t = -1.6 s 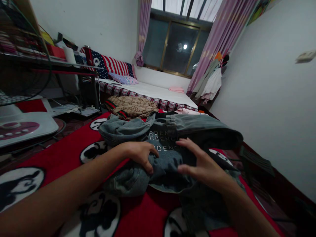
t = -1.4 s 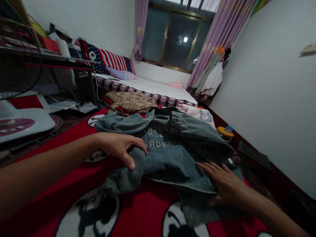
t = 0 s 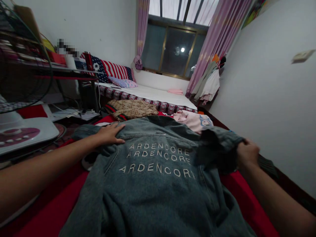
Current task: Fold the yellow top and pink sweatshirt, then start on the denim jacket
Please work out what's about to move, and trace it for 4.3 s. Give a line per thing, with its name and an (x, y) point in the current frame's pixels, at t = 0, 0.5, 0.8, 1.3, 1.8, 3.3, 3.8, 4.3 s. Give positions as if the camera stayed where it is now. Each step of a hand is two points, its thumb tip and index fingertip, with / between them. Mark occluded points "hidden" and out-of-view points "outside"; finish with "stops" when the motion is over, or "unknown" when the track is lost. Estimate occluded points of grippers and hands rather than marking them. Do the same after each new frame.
blue denim jacket: (156, 176) (153, 176) (153, 176) (152, 173) (154, 166) (156, 154) (155, 137) (156, 144)
left hand: (125, 141)/(125, 125) (129, 130)/(120, 123) (129, 132)/(122, 123) (127, 130)/(128, 126) (145, 111)/(139, 107) (106, 140)/(106, 136) (123, 127)/(120, 130) (105, 135)/(104, 134)
right hand: (235, 138)/(229, 138) (222, 152)/(212, 151) (193, 138)/(196, 133) (183, 145)/(180, 143) (187, 119)/(192, 108) (224, 163)/(220, 160) (205, 143)/(203, 138) (208, 185)/(218, 198)

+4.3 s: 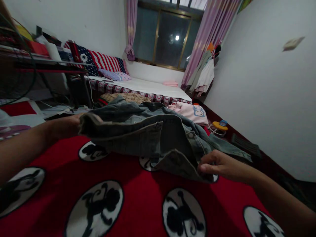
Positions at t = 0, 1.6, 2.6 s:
blue denim jacket: (151, 132) (148, 159) (154, 153)
left hand: (100, 125)/(99, 125) (93, 161)/(105, 169) (162, 147)/(166, 137)
right hand: (198, 164)/(206, 174) (246, 230)/(231, 222) (194, 109)/(197, 112)

